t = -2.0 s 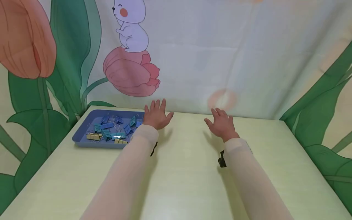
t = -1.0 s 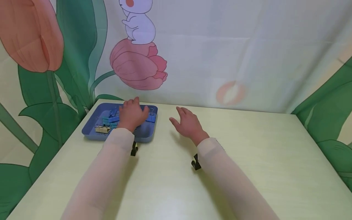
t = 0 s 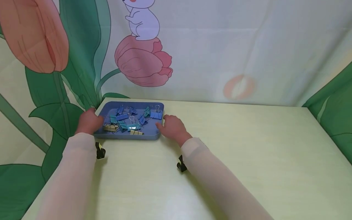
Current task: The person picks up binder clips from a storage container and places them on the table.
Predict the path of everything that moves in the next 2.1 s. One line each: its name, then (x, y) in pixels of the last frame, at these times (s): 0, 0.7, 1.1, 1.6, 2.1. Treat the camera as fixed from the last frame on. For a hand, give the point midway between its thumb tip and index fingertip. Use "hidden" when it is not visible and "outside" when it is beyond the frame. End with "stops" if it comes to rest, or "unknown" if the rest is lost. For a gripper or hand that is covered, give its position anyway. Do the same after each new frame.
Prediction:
blue plastic tray: (130, 120) (133, 121) (143, 121) (160, 123) (187, 125)
left hand: (102, 112) (105, 119) (114, 119) (131, 120) (155, 121)
right hand: (159, 120) (162, 122) (171, 122) (189, 124) (213, 125)

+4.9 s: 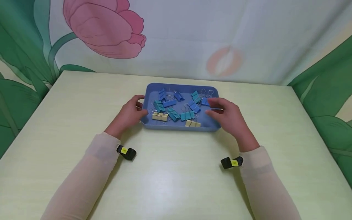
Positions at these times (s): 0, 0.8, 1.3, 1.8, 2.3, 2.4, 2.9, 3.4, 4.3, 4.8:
yellow binder clip: (193, 124) (193, 124) (191, 124) (194, 123) (198, 123) (198, 122) (206, 115) (225, 106) (226, 113) (225, 113)
right hand: (200, 107) (187, 113) (186, 115) (188, 115) (191, 113) (192, 113) (202, 106) (222, 97) (222, 103) (223, 105)

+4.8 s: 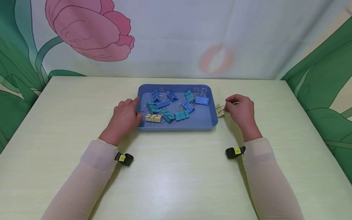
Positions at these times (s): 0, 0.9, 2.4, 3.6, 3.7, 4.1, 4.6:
right hand: (217, 102) (218, 102) (207, 97) (193, 100) (191, 100) (184, 102) (176, 104)

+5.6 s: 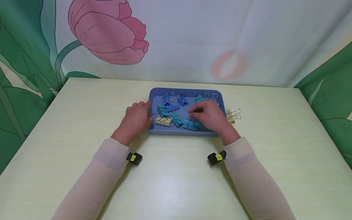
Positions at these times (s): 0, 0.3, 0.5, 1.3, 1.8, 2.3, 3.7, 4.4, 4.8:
teal binder clip: (190, 125) (190, 125) (192, 124) (201, 109) (214, 98) (227, 94) (239, 105) (238, 108) (238, 108)
right hand: (184, 114) (185, 115) (187, 113) (199, 101) (212, 93) (223, 89) (233, 95) (232, 99) (232, 99)

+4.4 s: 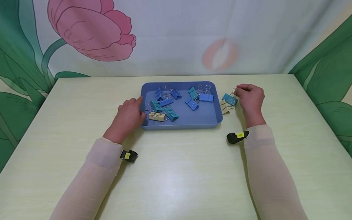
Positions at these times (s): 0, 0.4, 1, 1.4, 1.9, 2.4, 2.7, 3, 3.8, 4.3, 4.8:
right hand: (226, 90) (226, 90) (226, 90) (230, 86) (227, 83) (217, 84) (212, 86) (206, 88) (193, 94) (190, 95) (189, 97)

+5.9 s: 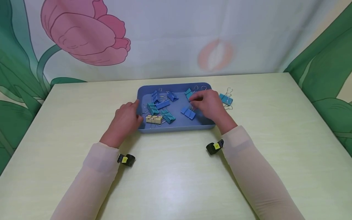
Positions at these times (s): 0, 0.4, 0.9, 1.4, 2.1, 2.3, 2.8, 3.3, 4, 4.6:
blue binder clip: (188, 113) (188, 108) (198, 95) (208, 89) (223, 84) (226, 85) (234, 87) (237, 91) (236, 102) (237, 108)
right hand: (185, 103) (186, 99) (197, 89) (208, 82) (223, 79) (225, 79) (233, 79) (234, 85) (231, 93) (230, 98)

